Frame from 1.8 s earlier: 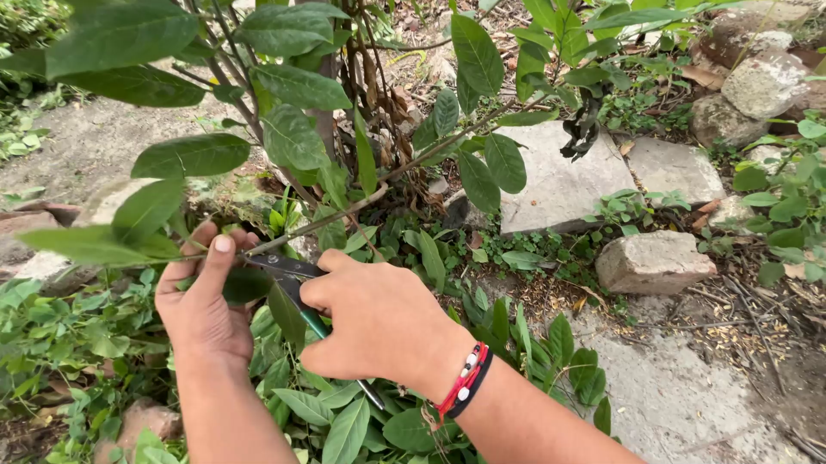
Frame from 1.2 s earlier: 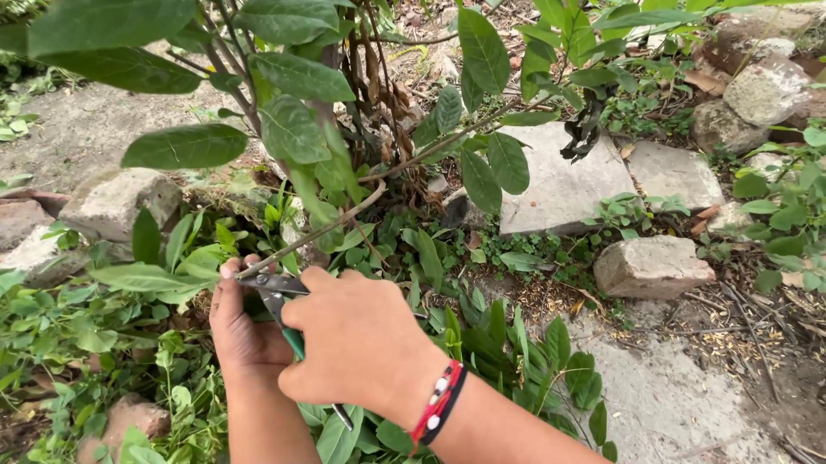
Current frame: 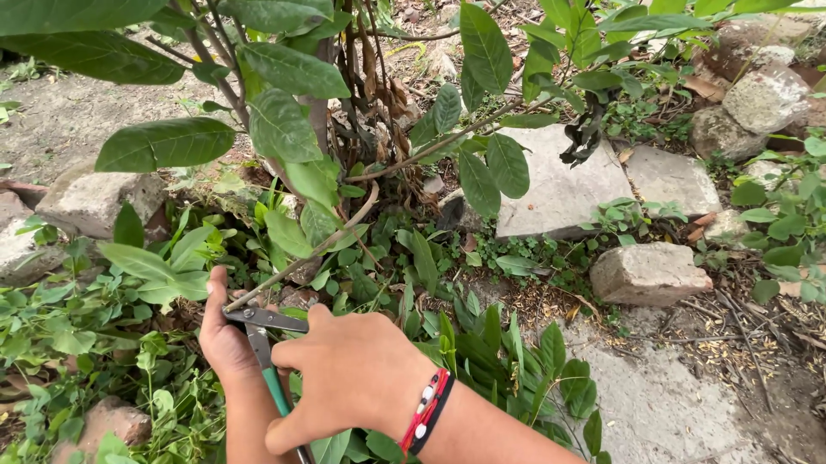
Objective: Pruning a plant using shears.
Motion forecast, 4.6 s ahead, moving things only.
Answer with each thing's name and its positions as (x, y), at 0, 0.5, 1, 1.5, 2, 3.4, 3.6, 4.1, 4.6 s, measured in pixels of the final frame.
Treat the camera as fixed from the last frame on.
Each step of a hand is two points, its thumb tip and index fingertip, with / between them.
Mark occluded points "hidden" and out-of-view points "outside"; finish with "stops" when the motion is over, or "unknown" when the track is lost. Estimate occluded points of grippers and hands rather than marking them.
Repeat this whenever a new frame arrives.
green-handled pruning shears: (262, 338) (277, 335) (279, 324) (279, 308) (271, 309) (271, 300) (270, 306) (276, 305) (356, 284)
thin woody branch: (307, 256) (307, 260) (302, 256) (303, 248) (294, 248) (286, 248) (287, 249) (289, 251) (282, 214)
left hand: (208, 286)/(220, 269) (211, 286)/(217, 273) (208, 275)/(215, 259) (207, 267)/(214, 254) (197, 257)/(204, 247) (183, 250)/(194, 232) (181, 257)/(191, 241) (185, 259)/(196, 242) (203, 222)/(216, 215)
right hand: (280, 443)/(294, 373) (310, 424)/(330, 379) (343, 414)/(311, 344) (333, 370)/(325, 338) (314, 386)/(302, 326) (343, 366)/(307, 313) (336, 363)/(317, 336) (343, 349)/(336, 333) (401, 339)/(350, 311)

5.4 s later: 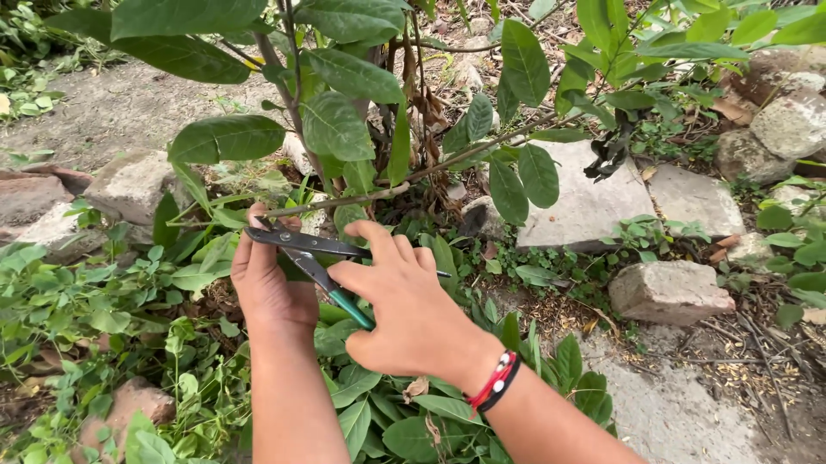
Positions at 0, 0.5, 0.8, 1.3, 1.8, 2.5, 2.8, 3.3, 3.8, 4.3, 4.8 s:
green-handled pruning shears: (310, 255) (312, 263) (320, 253) (323, 254) (321, 261) (312, 259) (355, 243) (420, 263) (486, 260) (564, 216) (451, 203)
thin woody branch: (330, 202) (334, 205) (334, 207) (339, 213) (334, 212) (476, 124) (476, 124) (476, 124) (436, 136) (394, 149) (372, 166)
left hand: (257, 218)/(265, 208) (245, 220)/(256, 215) (250, 222)/(262, 215) (253, 229)/(266, 217) (244, 227)/(257, 214) (282, 239)/(287, 230) (276, 204)/(216, 220) (483, 69)/(429, 8) (546, 59)/(545, 11) (381, 90)/(353, 64) (324, 127)/(342, 147)
right hand: (368, 339)/(338, 281) (363, 339)/(338, 285) (366, 331)/(347, 278) (365, 322)/(356, 287) (375, 334)/(354, 289) (352, 323)/(355, 305) (381, 308)/(386, 283) (436, 312)/(430, 294) (494, 297)/(491, 272) (628, 271)/(568, 246) (515, 258)/(476, 227)

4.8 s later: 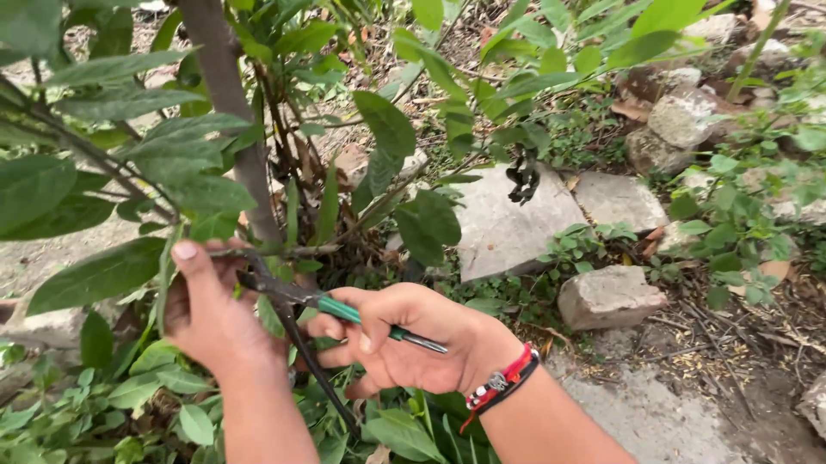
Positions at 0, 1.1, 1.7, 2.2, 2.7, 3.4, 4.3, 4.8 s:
green-handled pruning shears: (299, 303) (275, 308) (265, 295) (260, 309) (263, 287) (305, 291) (263, 301) (258, 303)
thin woody branch: (275, 253) (270, 259) (274, 257) (266, 262) (279, 257) (264, 265) (279, 259) (277, 258)
left hand: (185, 247)/(216, 256) (167, 274)/(171, 281) (163, 274)/(172, 275) (156, 285)/(183, 268) (172, 274)/(208, 257) (171, 276)/(178, 270) (187, 273)/(194, 260) (180, 274)/(196, 265)
right hand: (369, 341)/(335, 316) (320, 339)/(298, 333) (340, 300)/(319, 321) (307, 332)/(282, 358) (333, 272)/(306, 308) (363, 314)/(342, 320) (323, 315)/(318, 333) (300, 329)/(242, 331)

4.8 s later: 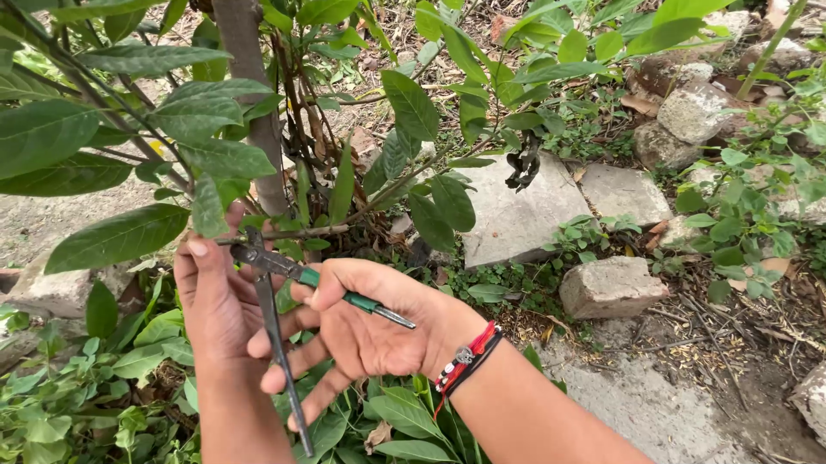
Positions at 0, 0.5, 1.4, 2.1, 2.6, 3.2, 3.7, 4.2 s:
green-handled pruning shears: (275, 271) (267, 295) (281, 299) (287, 267) (288, 287) (302, 253) (306, 254) (306, 265)
left hand: (194, 243)/(209, 235) (187, 253)/(193, 246) (202, 241)/(197, 234) (228, 231)/(228, 233) (218, 239)/(209, 233) (230, 230)/(221, 227) (258, 223)/(254, 221) (240, 223)/(235, 222)
right hand: (316, 298)/(259, 298) (301, 338)/(282, 363) (297, 359)/(288, 357) (333, 308)/(257, 334) (342, 323)/(277, 329) (361, 287)/(303, 278) (355, 283)/(282, 280) (341, 314)/(279, 291)

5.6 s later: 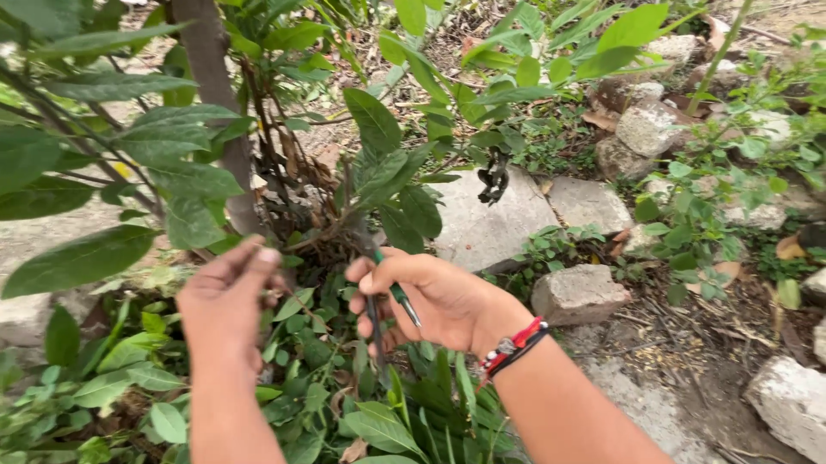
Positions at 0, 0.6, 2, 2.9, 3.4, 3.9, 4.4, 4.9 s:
green-handled pruning shears: (377, 264) (310, 278) (329, 273) (344, 275) (361, 280) (333, 278) (295, 287) (238, 297)
left hand: (276, 263)/(264, 247) (292, 245)/(292, 238) (289, 259)/(287, 239) (279, 255)/(281, 248) (195, 206)/(172, 213) (148, 227)/(177, 223) (169, 225)/(155, 225) (183, 233)/(170, 233)
right hand: (374, 286)/(359, 280) (350, 355)/(342, 300) (356, 324)/(358, 285) (361, 322)/(329, 296) (365, 320)/(359, 298) (358, 326)/(341, 299) (335, 338)/(299, 313) (291, 337)/(251, 326)

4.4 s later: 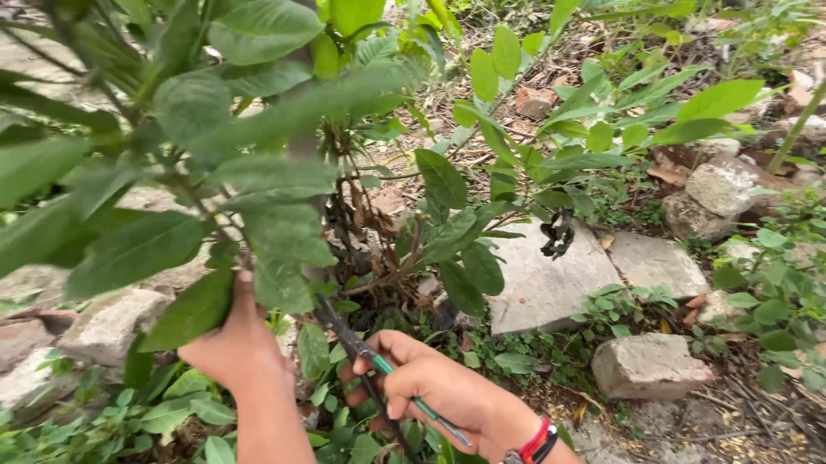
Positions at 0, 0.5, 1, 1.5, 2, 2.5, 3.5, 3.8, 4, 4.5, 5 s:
green-handled pruning shears: (356, 347) (302, 353) (281, 345) (270, 339) (268, 329) (364, 324) (477, 355) (475, 352) (487, 339) (491, 355) (484, 384)
left hand: (244, 273)/(232, 272) (255, 281)/(243, 280) (235, 292)/(255, 294) (233, 303)/(248, 304) (237, 303)/(245, 307) (288, 329)/(238, 328) (353, 277)/(318, 278) (424, 287)/(412, 281) (452, 278)/(446, 255) (422, 324)/(411, 325) (429, 325)/(426, 334)
right hand: (394, 405)/(358, 373) (350, 400)/(310, 382) (309, 379)/(307, 370) (292, 375)/(303, 372) (292, 361)/(301, 356) (400, 346)/(359, 332) (480, 378)/(466, 374) (479, 380)/(468, 375) (498, 365)/(478, 355) (496, 371)/(468, 349) (486, 397)/(466, 389)

